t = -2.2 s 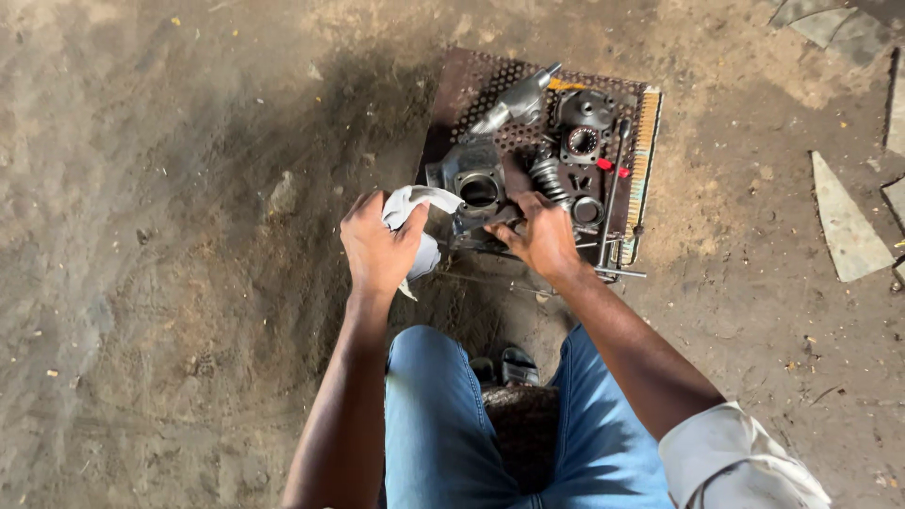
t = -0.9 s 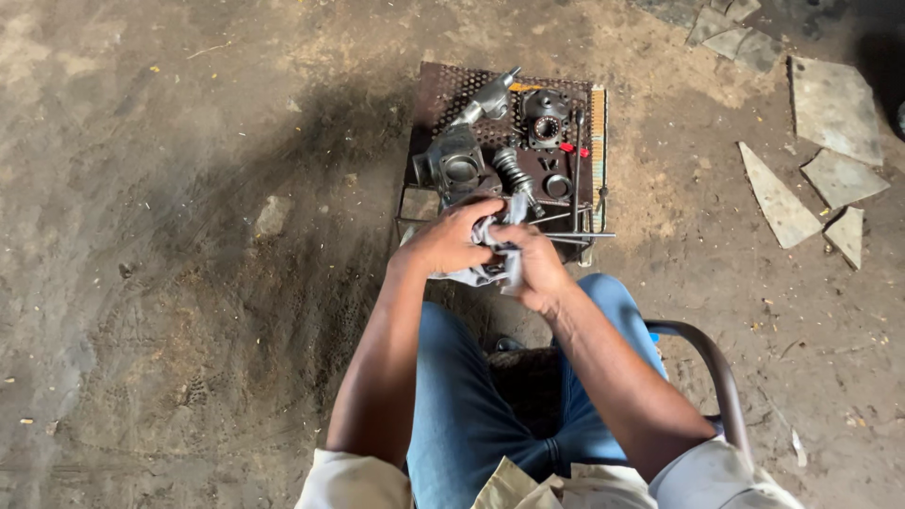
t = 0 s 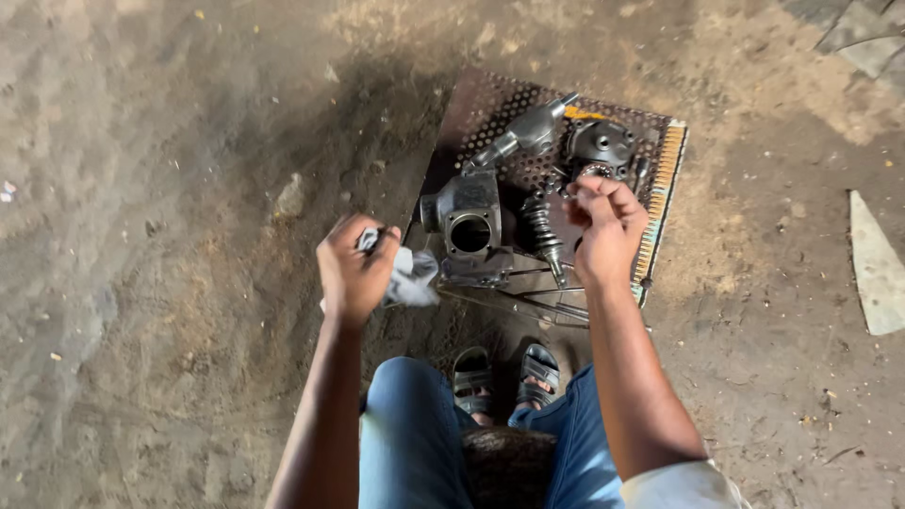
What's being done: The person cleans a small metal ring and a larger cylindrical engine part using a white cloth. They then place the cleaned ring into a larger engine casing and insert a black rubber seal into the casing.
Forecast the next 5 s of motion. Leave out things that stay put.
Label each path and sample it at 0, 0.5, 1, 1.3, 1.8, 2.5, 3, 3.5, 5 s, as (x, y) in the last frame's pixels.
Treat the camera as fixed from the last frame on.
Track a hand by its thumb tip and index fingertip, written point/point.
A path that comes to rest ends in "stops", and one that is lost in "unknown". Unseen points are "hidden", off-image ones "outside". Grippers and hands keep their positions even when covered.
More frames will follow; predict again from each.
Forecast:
white cloth: (404, 276) (416, 250) (416, 250) (416, 250) (416, 250) (416, 250) (416, 250) (416, 250) hidden
dark metal engine casing: (468, 221) (452, 197) (449, 190) (448, 190) (443, 177) (444, 177) (451, 179) (454, 182) (455, 171)
left hand: (388, 236)/(380, 229) (407, 185)/(405, 191) (409, 181)/(415, 193) (407, 180)/(410, 178) (405, 175)/(400, 165) (416, 167)/(410, 155) (424, 169)/(418, 155) (429, 179)/(422, 165) (441, 218)/(422, 176)
right hand: (586, 190)/(578, 184) (521, 178)/(508, 178) (488, 191)/(484, 184) (493, 200)/(490, 191) (484, 188)/(490, 193) (490, 183)/(491, 190) (496, 190)/(500, 190) (493, 194)/(498, 193) (582, 126)/(588, 127)

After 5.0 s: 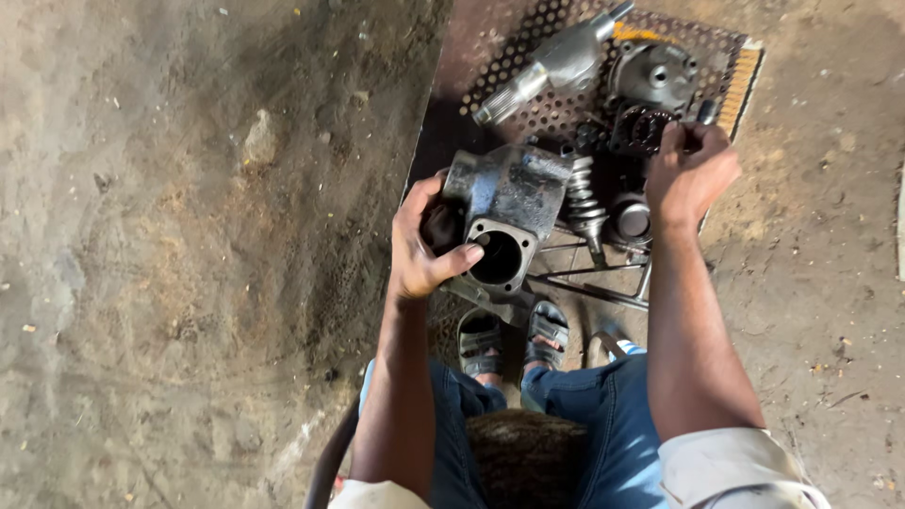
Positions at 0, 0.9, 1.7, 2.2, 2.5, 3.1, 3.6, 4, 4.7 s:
dark metal engine casing: (506, 219) (500, 223) (498, 227) (499, 226) (492, 234) (499, 230) (498, 227) (499, 225) (483, 215)
steel worm gear shaft: (584, 198) (584, 198) (584, 198) (584, 198) (584, 198) (584, 198) (574, 203) (610, 231) (459, 267)
right hand: (676, 124)/(685, 124) (555, 192)/(548, 185) (537, 286)/(534, 269) (533, 286)/(526, 255) (597, 199)/(586, 192) (590, 166)/(619, 141) (577, 198)/(586, 167) (641, 176)/(698, 124) (491, 264)/(530, 197)

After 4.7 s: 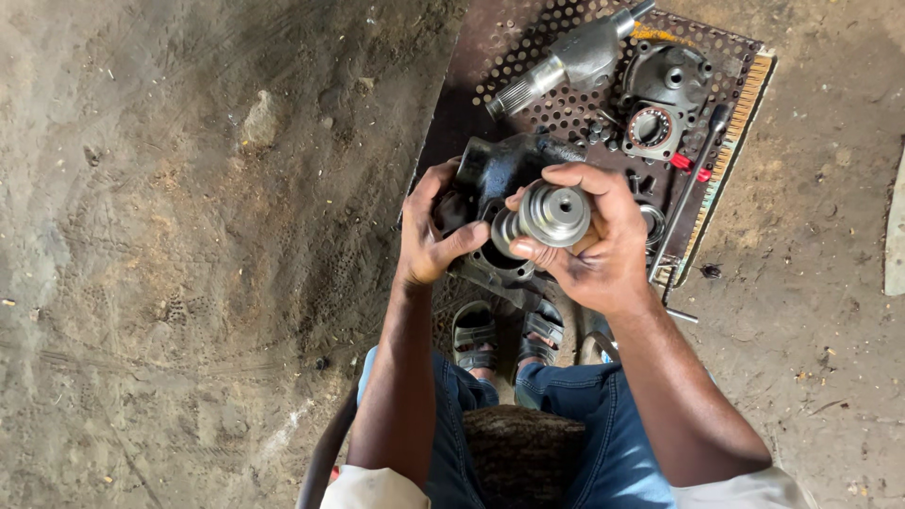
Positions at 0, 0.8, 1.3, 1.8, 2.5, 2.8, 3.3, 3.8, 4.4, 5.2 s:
white cloth: hidden hidden hidden (441, 280) (441, 280) (441, 280) (485, 424) (654, 158) (601, 174) (601, 174)
dark metal engine casing: (502, 201) (502, 193) (496, 191) (497, 191) (496, 196) (499, 201) (530, 214) (530, 214) (508, 206) (498, 196)
steel worm gear shaft: (544, 218) (532, 211) (531, 199) (521, 197) (506, 195) (509, 194) (518, 212) (518, 212) (495, 201) (496, 205)
left hand: (486, 236)/(472, 166) (485, 216)/(470, 163) (488, 202)/(469, 158) (477, 191)/(465, 153) (465, 176)/(454, 151) (434, 170)/(432, 165) outside/(386, 459) (526, 230)/(505, 160) (512, 231)/(491, 172) (518, 231)/(487, 168)
right hand: (513, 248)/(555, 181) (496, 244)/(534, 176) (508, 220)/(534, 166) (503, 220)/(521, 167) (496, 220)/(504, 165) (516, 212)/(523, 162) (544, 425)/(469, 301) (664, 172)/(667, 151) (491, 275)/(475, 270) (515, 255)/(492, 242)

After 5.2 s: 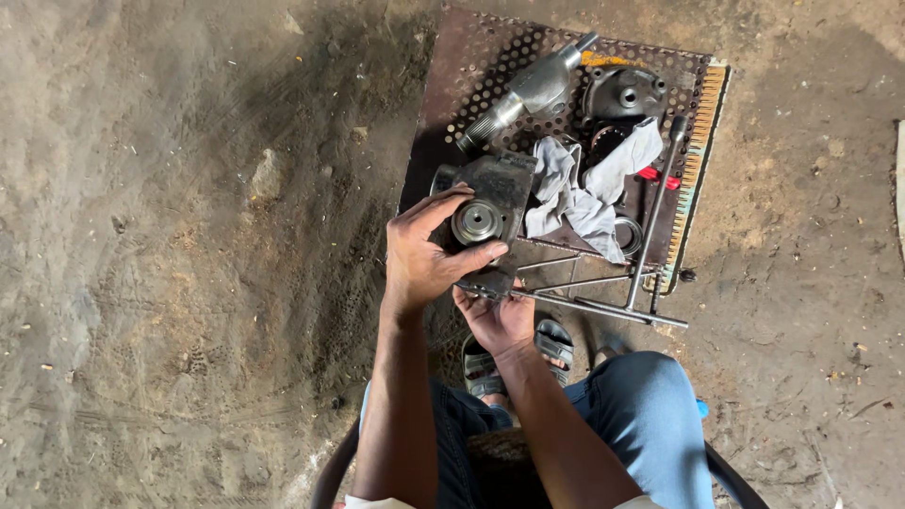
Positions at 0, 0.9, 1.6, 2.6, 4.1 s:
left hand: (501, 244)/(468, 190) (495, 252)/(470, 194) (483, 236)/(467, 184) (495, 247)/(468, 191) (494, 245)/(465, 193)

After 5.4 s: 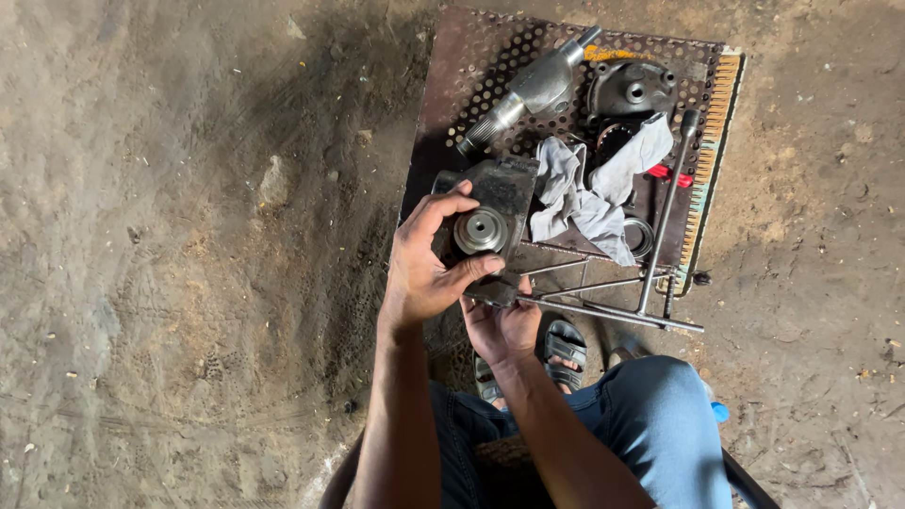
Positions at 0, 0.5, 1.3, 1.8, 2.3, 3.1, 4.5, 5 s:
white cloth: (594, 187) (594, 187) (594, 187) (594, 187) (594, 187) (483, 50) (474, 79) (474, 79)
dark metal engine casing: (489, 221) (484, 219) (482, 219) (489, 217) (481, 229) (484, 248) (493, 232) (485, 241)
left hand: (505, 262)/(471, 202) (501, 254)/(461, 198) (486, 247)/(465, 196) (504, 257)/(471, 200) (496, 254)/(462, 204) (506, 274)/(472, 219) (437, 264)/(474, 249) (454, 278)/(469, 258)
right hand: (525, 273)/(498, 260) (526, 272)/(502, 261) (522, 275)/(499, 263) (521, 277)/(497, 266) (569, 260)/(587, 241) outside (481, 261)/(473, 208) (479, 263)/(469, 219)

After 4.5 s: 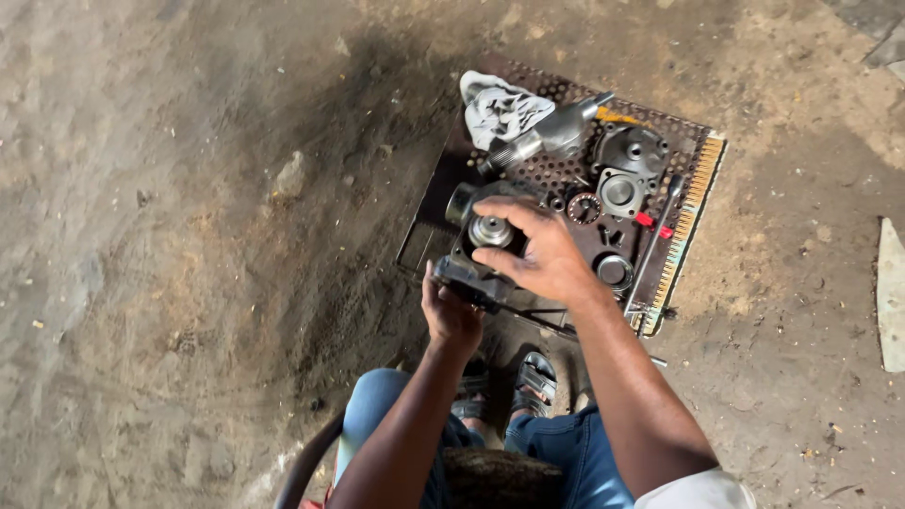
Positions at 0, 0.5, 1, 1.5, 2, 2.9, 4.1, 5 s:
left hand: (430, 266)/(466, 259) (443, 283)/(459, 267) (445, 281)/(464, 267) stops
right hand: (477, 255)/(479, 208) (476, 255)/(474, 216) (466, 267)/(476, 216) (461, 260)/(479, 213) (461, 266)/(482, 217) (487, 262)/(486, 230) stops

